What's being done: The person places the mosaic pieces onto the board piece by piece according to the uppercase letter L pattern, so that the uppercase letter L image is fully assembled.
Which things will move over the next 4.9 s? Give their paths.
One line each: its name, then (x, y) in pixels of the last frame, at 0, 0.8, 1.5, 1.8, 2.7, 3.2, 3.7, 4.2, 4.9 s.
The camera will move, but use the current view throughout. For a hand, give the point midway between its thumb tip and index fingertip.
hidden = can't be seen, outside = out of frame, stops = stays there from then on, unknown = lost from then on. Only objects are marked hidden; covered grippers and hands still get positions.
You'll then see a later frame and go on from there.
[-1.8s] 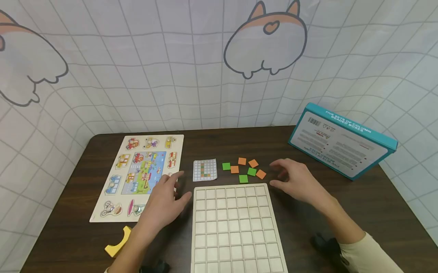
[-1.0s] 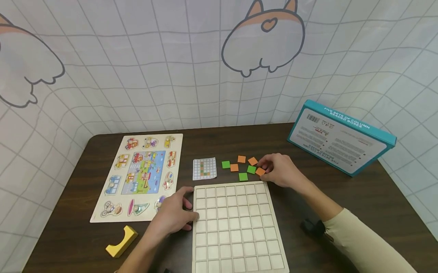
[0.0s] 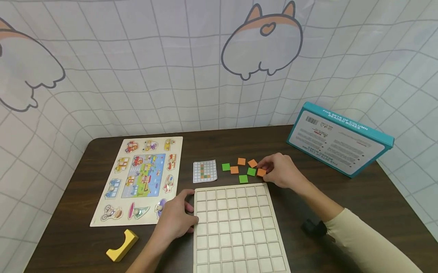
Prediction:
orange square tile: (261, 172) (252, 175) (242, 183) (235, 189) (224, 201) stops
right hand: (259, 172) (252, 174) (241, 183) (235, 188) (225, 199) (223, 201) (223, 200) (223, 200) (234, 184)

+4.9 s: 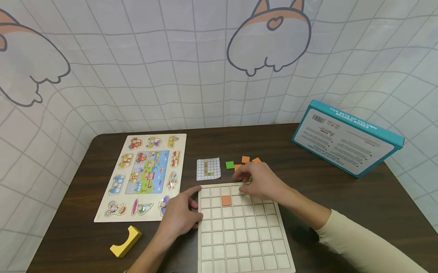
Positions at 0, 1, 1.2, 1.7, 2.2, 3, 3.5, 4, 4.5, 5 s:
green square tile: hidden (255, 170) (255, 170) (255, 170) (256, 169) (252, 173) (247, 177) (242, 184) (235, 193) (230, 203)
right hand: (237, 183) (254, 170) (254, 170) (254, 169) (255, 169) (252, 172) (247, 176) (241, 184) (235, 193) (230, 202)

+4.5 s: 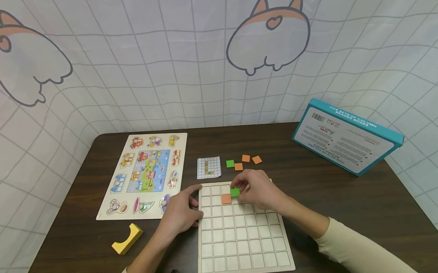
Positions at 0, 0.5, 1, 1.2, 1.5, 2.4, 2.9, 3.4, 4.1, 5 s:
green square tile: (235, 192) (231, 201) (228, 209) stops
right hand: (235, 191) (230, 200) (229, 207) (229, 208) (229, 207) (228, 206) (230, 199) (241, 179) (254, 158) (254, 160)

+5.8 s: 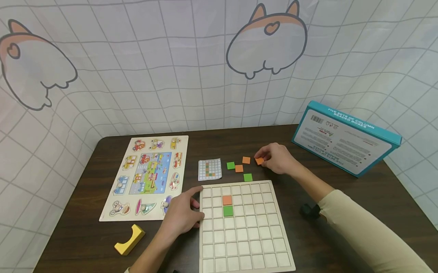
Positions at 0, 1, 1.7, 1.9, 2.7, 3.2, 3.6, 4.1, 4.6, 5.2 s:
orange square tile: (259, 161) (258, 165) (253, 172) (252, 175) (242, 194) (234, 209) (232, 217) (229, 222) stops
right hand: (257, 161) (256, 165) (252, 173) (250, 175) (241, 194) (233, 208) (231, 215) (230, 219) (229, 218) (229, 212)

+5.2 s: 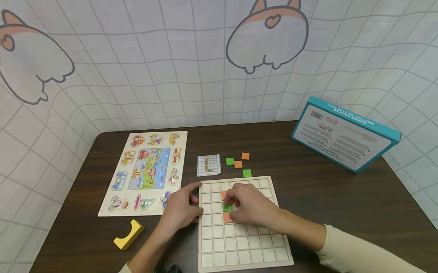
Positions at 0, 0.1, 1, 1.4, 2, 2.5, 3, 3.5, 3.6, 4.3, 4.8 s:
green square tile: (247, 173) (247, 173) (247, 173) (247, 174) (247, 170) (248, 169) (248, 170) (246, 175) (245, 176) (240, 191) (233, 205)
right hand: (228, 208) (229, 206) (245, 176) (247, 172) (246, 171) (246, 169) (246, 170) (244, 175) (244, 177) (239, 190) (232, 204)

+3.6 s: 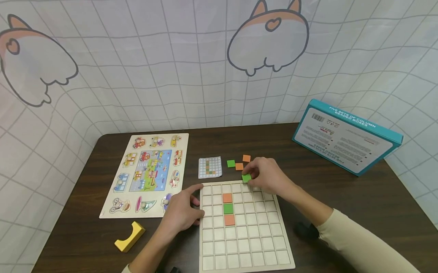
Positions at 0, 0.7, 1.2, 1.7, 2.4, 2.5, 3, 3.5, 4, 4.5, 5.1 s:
green square tile: (246, 178) (241, 193) (234, 207) (231, 216) (231, 226) (231, 227) stops
right hand: (245, 179) (240, 192) (233, 206) (231, 215) (231, 224) (231, 225) (232, 228) (233, 226) (241, 202) (247, 176) (239, 165)

